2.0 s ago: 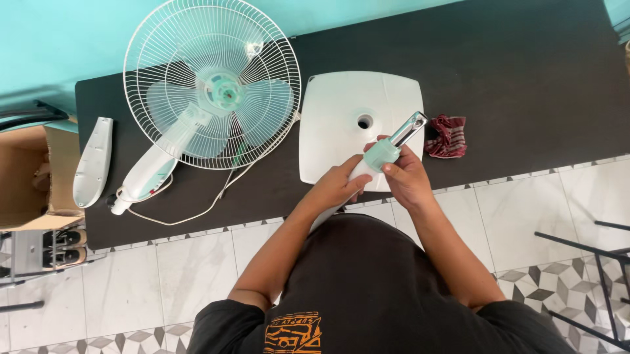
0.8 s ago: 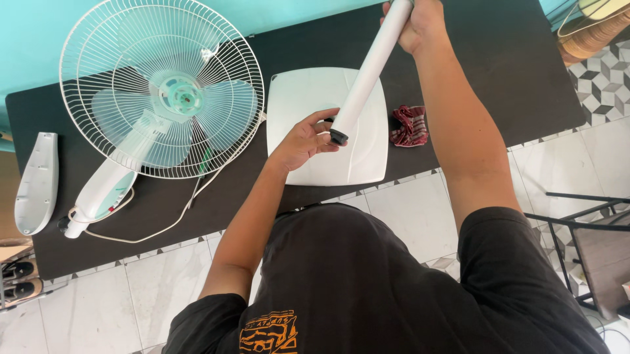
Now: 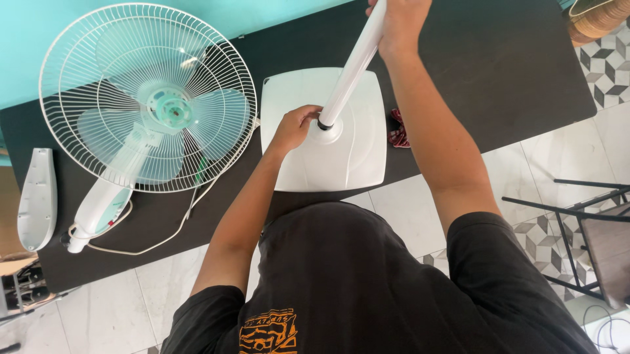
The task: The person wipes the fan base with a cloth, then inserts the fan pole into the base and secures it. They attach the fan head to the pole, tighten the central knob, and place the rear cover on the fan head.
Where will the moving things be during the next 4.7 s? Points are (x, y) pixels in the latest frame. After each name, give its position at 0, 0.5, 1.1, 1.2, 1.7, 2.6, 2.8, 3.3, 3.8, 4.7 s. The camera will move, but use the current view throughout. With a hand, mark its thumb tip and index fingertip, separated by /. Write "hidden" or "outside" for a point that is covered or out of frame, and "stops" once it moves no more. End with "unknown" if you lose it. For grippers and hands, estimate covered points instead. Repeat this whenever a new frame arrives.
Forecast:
white fan pole with mint collar: (362, 51) (368, 52) (361, 72) (360, 75) (351, 81) (339, 80) (337, 83) (339, 83) (337, 84) (341, 71)
left hand: (308, 119)/(322, 109) (310, 123)/(325, 113) (311, 126)/(325, 119) (311, 127)/(324, 120) (311, 129)/(323, 117) (324, 135)/(320, 111) (329, 140)/(322, 108) (329, 139)/(317, 109) (329, 138)/(317, 108) (328, 144)/(318, 108)
right hand: outside outside (361, 56)/(368, 20) (354, 65)/(360, 30) (341, 76)/(350, 43) (317, 97)/(321, 77) (315, 99)/(318, 93) (318, 96)/(320, 93) (316, 97)/(319, 92) (321, 91)/(324, 88)

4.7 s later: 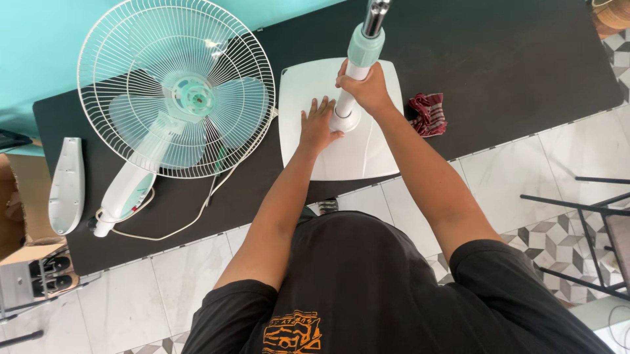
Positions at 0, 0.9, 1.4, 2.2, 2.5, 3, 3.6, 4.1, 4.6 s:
white fan pole with mint collar: (359, 62) (357, 72) (357, 72) (392, 13) outside outside (123, 40) stops
white square fan base: (341, 121) (341, 121) (344, 123) (364, 84) (367, 78) (357, 82) (360, 76) stops
red striped cloth: (427, 114) (427, 114) (427, 114) (427, 114) (453, 104) (445, 109) (448, 105) stops
left hand: (342, 137)/(333, 100) (336, 158)/(323, 127) (331, 182)/(316, 138) (360, 146)/(340, 107) (367, 140)/(342, 101) (351, 137)/(323, 107) (183, 179)/(182, 177) (150, 171)/(146, 176) (318, 127)/(308, 110)
right hand: (339, 81)/(341, 78) (340, 119)/(368, 80) (343, 160)/(368, 127) (370, 122)/(388, 86) (374, 114)/(390, 77) (363, 119)/(376, 82) (286, 135)/(286, 126) (314, 119)/(317, 103) (389, 116)/(411, 93)

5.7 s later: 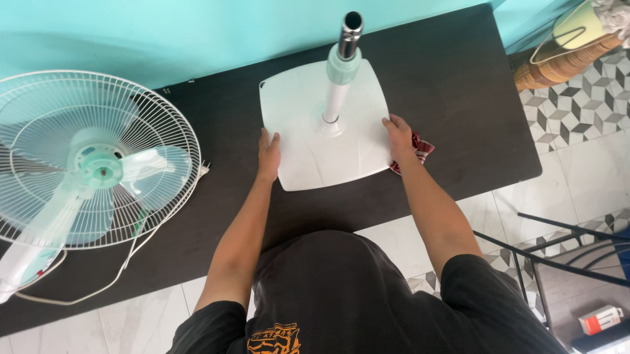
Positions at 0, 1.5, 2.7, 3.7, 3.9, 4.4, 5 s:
white fan pole with mint collar: (341, 77) (419, 57) stops
white square fan base: (328, 126) (384, 97) stops
fan head with wire guard and neck: (87, 173) (87, 173) (193, 123) (241, 101) (246, 104) stops
round black knob: outside outside outside outside outside (6, 257) (141, 214)
red striped cloth: (416, 151) (457, 131) stops
left hand: (276, 134)/(264, 129) (58, 240)/(57, 241) (128, 217)/(97, 206) (112, 208)/(91, 200) (48, 241)/(19, 240) (29, 255)/(27, 247) (164, 219)/(150, 199)
right hand: (385, 120)/(389, 116) (217, 181)/(223, 173) (262, 168)/(261, 170) (279, 167)/(281, 167) (248, 188)/(251, 187) (235, 195)/(238, 193) (246, 195)/(248, 190)

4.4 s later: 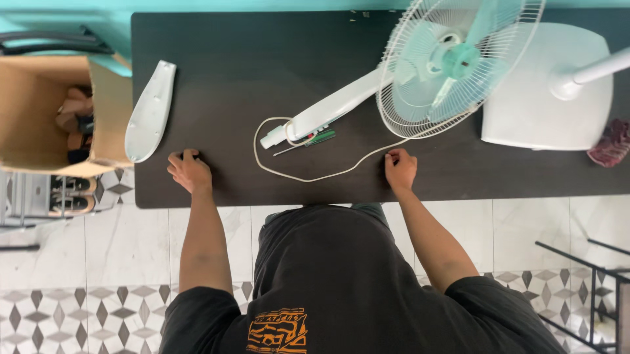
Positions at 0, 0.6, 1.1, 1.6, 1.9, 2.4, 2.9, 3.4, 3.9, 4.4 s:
round black knob: (187, 157) (376, 146) (475, 167) (527, 135) (538, 104) (522, 71) (520, 69) (516, 70) (527, 70) (506, 72)
left hand: (197, 162)/(197, 154) (363, 158)/(362, 135) (443, 174)/(466, 147) (484, 149)/(508, 121) (424, 83)/(391, 59) (401, 97)/(381, 85) stops
right hand: (388, 155)/(391, 154) (406, 158)/(406, 154) (450, 173)/(454, 157) (485, 145)/(485, 126) (512, 119)/(502, 98) (475, 89)/(492, 70) (467, 84)/(491, 72) (474, 89)/(483, 67) (476, 93)/(483, 71) (478, 97)/(489, 75)

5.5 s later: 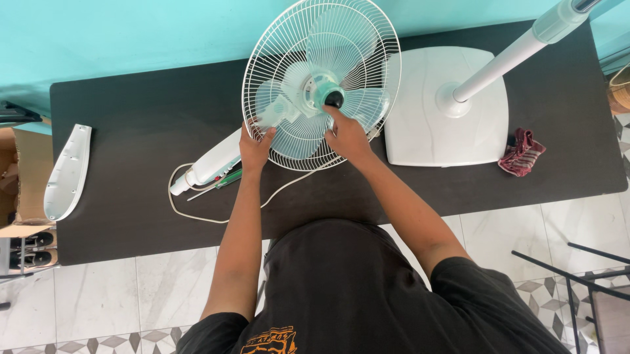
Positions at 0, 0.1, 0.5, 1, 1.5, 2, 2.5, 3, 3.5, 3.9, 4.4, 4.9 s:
right hand: (329, 133)/(325, 107) (335, 139)/(330, 113) (344, 115)/(342, 93) (335, 139)/(330, 113) (336, 114)/(333, 92) (343, 128)/(343, 105) (329, 128)/(331, 95) (332, 97)/(342, 119) (325, 103)/(346, 120) (325, 111)/(350, 112) (328, 115)/(347, 109) (324, 109)/(339, 100)

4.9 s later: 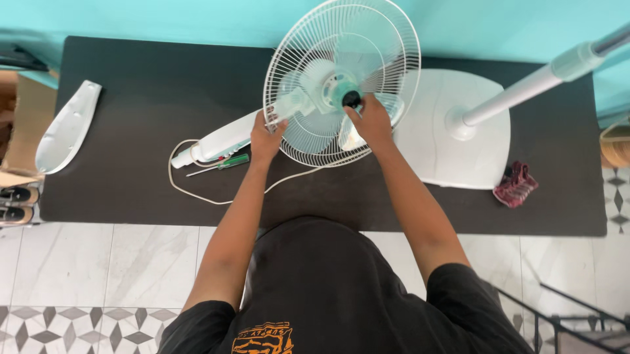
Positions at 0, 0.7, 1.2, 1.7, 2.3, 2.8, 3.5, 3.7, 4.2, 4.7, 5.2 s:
fan head with wire guard and neck: (331, 91) (328, 108) stops
round black knob: (351, 100) (349, 115) stops
long white plastic cover: (68, 129) (68, 129) (68, 129) (68, 129) (91, 128) (262, 182) (354, 211) (374, 211) (374, 206) (366, 204) (366, 204)
left hand: (286, 123)/(271, 110) (221, 194)/(218, 186) (109, 186)/(106, 181) (75, 173)/(54, 157) (75, 165)/(64, 151) (203, 212)/(207, 201) (249, 193)/(253, 183) (255, 208)/(262, 190) (245, 202)/(250, 199) (265, 203)/(265, 193) (274, 194)/(273, 191)
right hand: (345, 110)/(361, 105) (250, 187)/(246, 168) (163, 206)/(156, 194) (134, 198)/(133, 186) (139, 193)/(141, 181) (259, 206)/(287, 179) (378, 214)/(382, 214) (399, 212)/(402, 213) (397, 205)/(401, 206) (356, 183)/(364, 177) (340, 167)/(339, 163)

